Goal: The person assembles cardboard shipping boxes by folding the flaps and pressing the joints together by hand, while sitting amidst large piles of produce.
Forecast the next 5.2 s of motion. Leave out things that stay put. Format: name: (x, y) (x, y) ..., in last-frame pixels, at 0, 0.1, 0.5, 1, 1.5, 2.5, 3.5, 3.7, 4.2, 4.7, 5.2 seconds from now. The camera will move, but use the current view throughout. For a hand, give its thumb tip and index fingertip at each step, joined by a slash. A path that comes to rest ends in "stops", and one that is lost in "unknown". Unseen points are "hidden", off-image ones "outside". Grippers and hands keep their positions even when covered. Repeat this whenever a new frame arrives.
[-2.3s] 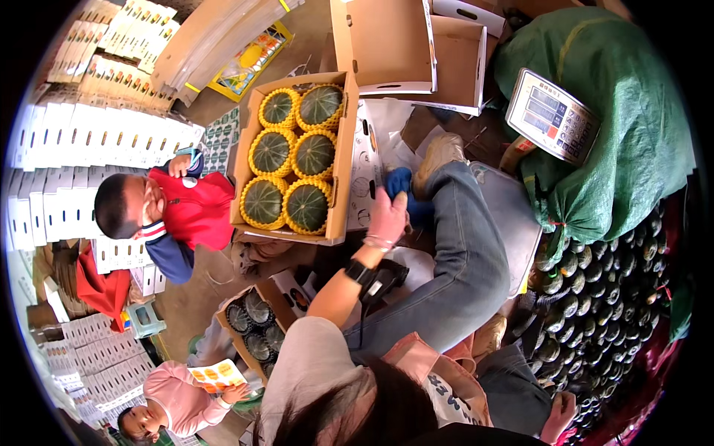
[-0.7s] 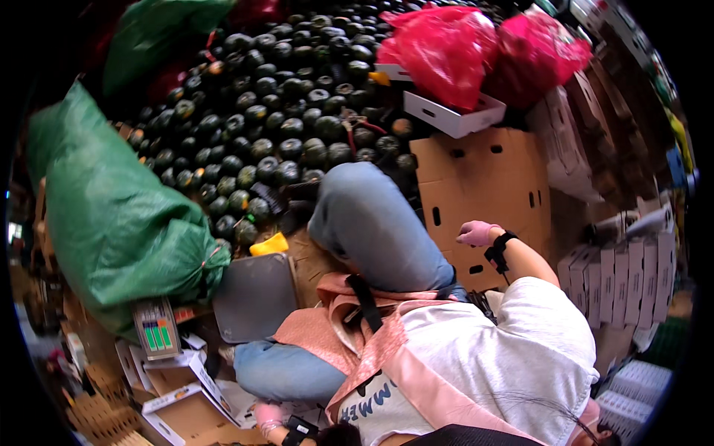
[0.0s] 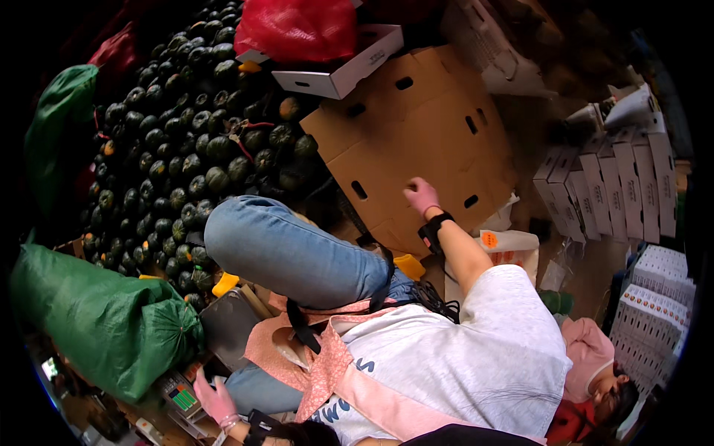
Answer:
brown cardboard box blank: (413, 145) (413, 145) (411, 151) (429, 149) (429, 143) (443, 86) (131, 46) (33, 232) (114, 224) (122, 226) (139, 229)
stack of flat cardboard blanks: (413, 145) (413, 145) (411, 151) (429, 149) (429, 143) (443, 86) (131, 46) (33, 232) (114, 224) (122, 226) (139, 229)
white cardboard tray box: (338, 69) (338, 69) (338, 69) (338, 69) (338, 69) (338, 69) (338, 69) (338, 69) (327, 65) (261, 31) (539, 108)
left hand: (216, 380)/(199, 367) (220, 374)/(203, 360) (253, 370)/(240, 360) (262, 371)/(250, 362) (267, 363)/(257, 355) (264, 363)/(251, 354) (216, 325)/(137, 324) (113, 278)/(71, 284) (129, 286)/(117, 277) (123, 304)/(110, 294) (117, 291)/(101, 290)
right hand: (406, 190)/(409, 182) (370, 195)/(370, 186) (347, 200)/(363, 187) (367, 186)/(387, 179) (374, 184)/(393, 179) (397, 122)/(425, 123) (57, 210)/(43, 171) (23, 263)/(27, 248) (319, 72)/(322, 67) (257, 11)/outside (575, 141)/(579, 160)

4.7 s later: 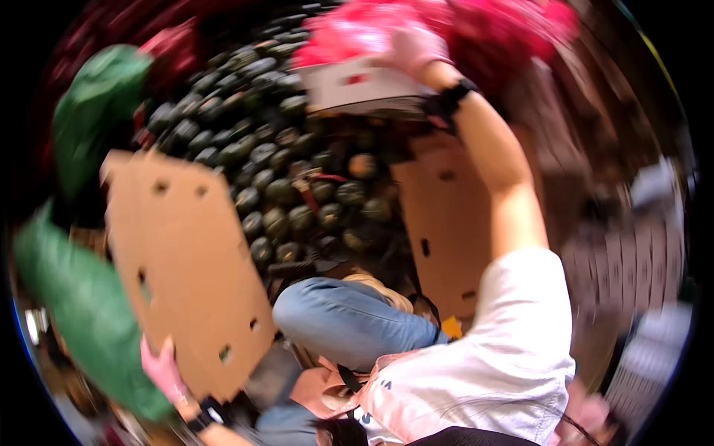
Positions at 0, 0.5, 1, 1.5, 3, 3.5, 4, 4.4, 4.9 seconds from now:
white cardboard tray box: (363, 87) (587, 209) (557, 264) stops
white cardboard tray box: (326, 98) (326, 98) (326, 98) (326, 98) (326, 98) (326, 98) (326, 98) (343, 74) (338, 79)
red mesh sack: (363, 31) (363, 31) (363, 31) (374, 50) (293, 166) (362, 22) (446, 127) stops
left hand: (167, 341)/(150, 326) (159, 325)/(137, 317) (163, 334)/(148, 321) (167, 350)/(150, 336) (176, 348)/(158, 336) (175, 347)/(157, 334) (176, 354)/(158, 342) (173, 365)/(154, 353) (175, 364)/(157, 351)
right hand: (368, 66)/(400, 56) (612, 253)/(610, 265) (472, 204)/(492, 184) (390, 72)/(393, 70) (361, 187)/(361, 185) outside (389, 100)/(390, 77) (397, 92)/(397, 84) (391, 98)/(389, 89)

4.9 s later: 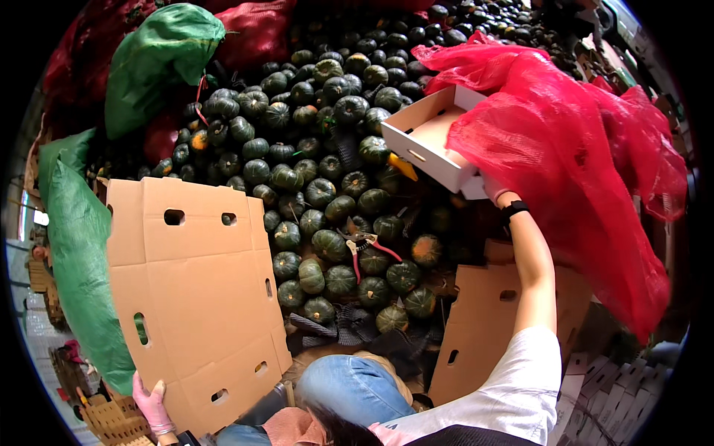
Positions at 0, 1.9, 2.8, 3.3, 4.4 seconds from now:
brown cardboard box blank: (195, 301) (195, 313) (187, 339) (174, 297) (171, 442)
stack of flat cardboard blanks: (195, 301) (200, 298) (189, 337) (157, 332) outside
white cardboard tray box: (435, 138) (322, 328) outside hidden hidden
left hand: (160, 385)/(145, 365) (172, 369)/(146, 353) (182, 365)/(160, 350) (189, 325)/(187, 314) outside
right hand: (483, 179)/(483, 167) (388, 319)/(381, 325) (437, 374)/(462, 365) (300, 347)/(312, 342) (178, 349)/(172, 322)

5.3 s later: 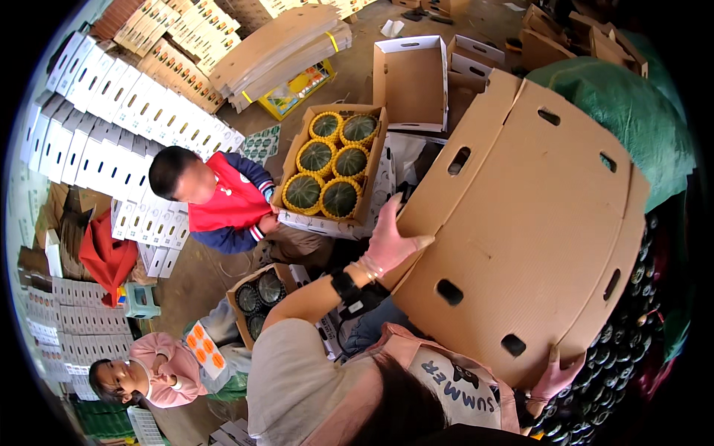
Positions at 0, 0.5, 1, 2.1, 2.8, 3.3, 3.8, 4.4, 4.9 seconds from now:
brown cardboard box blank: (524, 223) (520, 214) (519, 230) (517, 283) (516, 262) (524, 271) (506, 293) (504, 336) (484, 334)
stack of flat cardboard blanks: (524, 223) (519, 216) (451, 168) hidden hidden hidden hidden hidden hidden
left hand: (431, 240)/(398, 196) (441, 229)/(423, 185) (448, 220)/(464, 216) (401, 257)/(399, 240) (417, 327)/(439, 302) (440, 193)/(435, 160) (447, 202)/(449, 194) (454, 242)/(483, 216) (490, 223)/(519, 206)
right hand: (556, 346)/(582, 346) (557, 308)/(577, 314) (554, 310)/(568, 289) (543, 380)/(546, 379) (477, 372)/(495, 339) (540, 343)/(559, 310) (573, 297)/(576, 280) (537, 303)/(544, 276) (542, 293)/(543, 288)

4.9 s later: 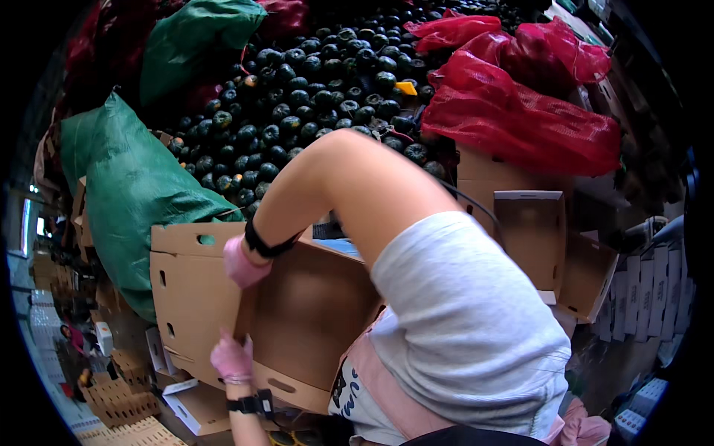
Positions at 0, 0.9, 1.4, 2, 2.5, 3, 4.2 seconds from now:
brown cardboard box blank: (307, 318) (403, 184) (403, 184) (403, 184) (403, 184) (403, 184) hidden
left hand: (247, 339)/(220, 326) (310, 316)/(265, 299) (259, 286)/(244, 301) (267, 298)/(233, 290) (300, 323)/(277, 320) (178, 389)/(177, 380) (186, 406)/(187, 390)
right hand: (258, 265)/(256, 265) (296, 124)/(279, 128) (137, 282)/(129, 267) (129, 231)/(117, 247) (141, 222)/(124, 248) (261, 368)/(256, 368) (298, 389)/(287, 389)

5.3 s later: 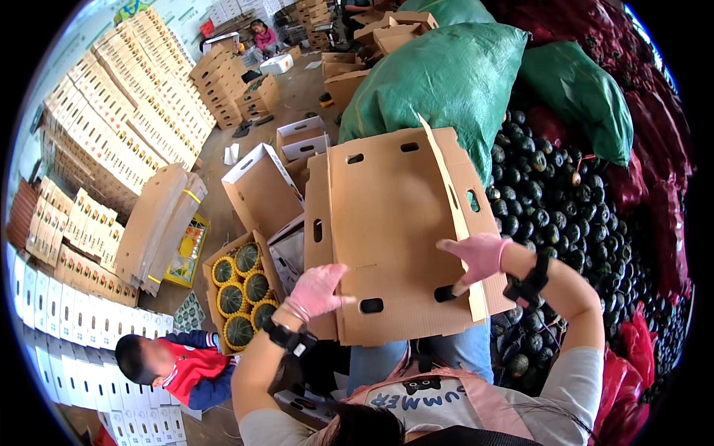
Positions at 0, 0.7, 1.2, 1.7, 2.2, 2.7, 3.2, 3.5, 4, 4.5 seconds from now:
brown cardboard box blank: (402, 234) (397, 247) (398, 261) (402, 259) (403, 261) (403, 262) (402, 254) (416, 249) (400, 257) (397, 250)
left hand: (344, 302)/(337, 268) (298, 247)/(293, 252) (368, 316)/(350, 312) (372, 314)/(353, 309) stops
right hand: (467, 278)/(454, 241) (554, 177)/(543, 184) (519, 280)/(519, 277) (521, 272)/(522, 273) stops

